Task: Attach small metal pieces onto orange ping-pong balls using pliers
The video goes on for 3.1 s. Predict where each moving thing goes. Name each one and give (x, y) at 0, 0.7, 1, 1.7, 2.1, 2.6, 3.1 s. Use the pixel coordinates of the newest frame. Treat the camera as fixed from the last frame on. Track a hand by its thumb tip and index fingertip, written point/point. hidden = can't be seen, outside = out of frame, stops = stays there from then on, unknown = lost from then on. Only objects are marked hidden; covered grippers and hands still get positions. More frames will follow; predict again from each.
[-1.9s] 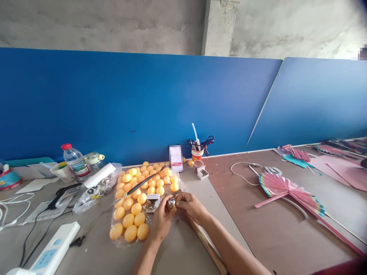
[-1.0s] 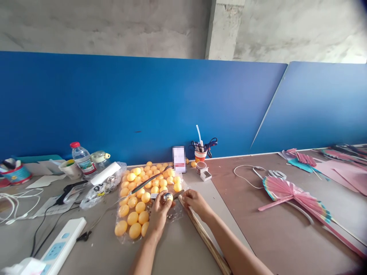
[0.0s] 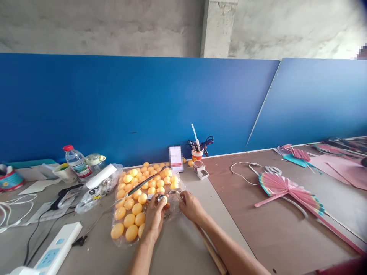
wooden-handled hammer: (198, 228) (199, 219) (195, 227) (195, 228) (196, 225) (199, 222) (197, 226)
right hand: (183, 204)/(180, 199) (183, 193)/(181, 193) (175, 206)/(174, 200) (175, 205)/(175, 200) (176, 204)/(176, 200) (181, 198)/(180, 197) (180, 202)/(177, 198)

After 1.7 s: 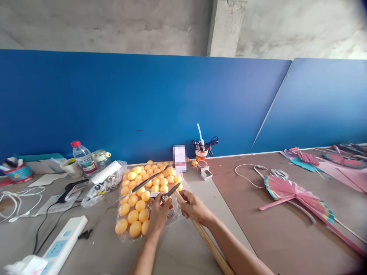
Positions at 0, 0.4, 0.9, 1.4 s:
right hand: (178, 204)/(178, 199) (180, 202)/(179, 199) (184, 197)/(184, 196) (183, 201)/(180, 197)

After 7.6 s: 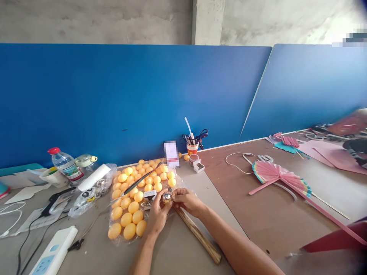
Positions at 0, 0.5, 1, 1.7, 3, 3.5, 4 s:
left hand: (172, 199)/(168, 191) (172, 199)/(168, 191) (171, 199)/(167, 190) (170, 200)/(167, 191) (163, 195)/(165, 194) unknown

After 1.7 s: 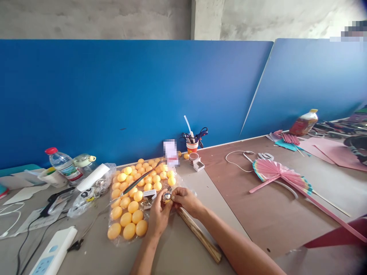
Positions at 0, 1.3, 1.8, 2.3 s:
left hand: (170, 199)/(167, 190) (163, 194)/(165, 193) unknown

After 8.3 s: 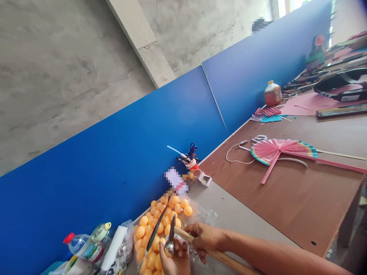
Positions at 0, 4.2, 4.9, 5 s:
wooden-handled hammer: (213, 252) (217, 238) (219, 233) (218, 231)
right hand: (192, 249)/(183, 242) (193, 232)/(191, 224) (197, 223)/(192, 214) (198, 220)/(192, 206)

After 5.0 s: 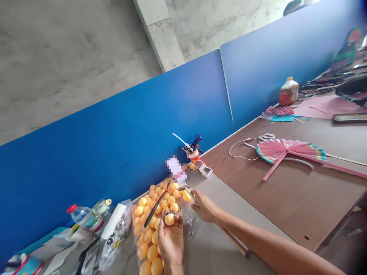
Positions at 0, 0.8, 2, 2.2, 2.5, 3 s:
right hand: (194, 207)/(189, 194) (196, 208)/(192, 196) (191, 235)/(192, 235) (190, 235)/(191, 234) (189, 237)/(191, 236) (191, 227)/(189, 229)

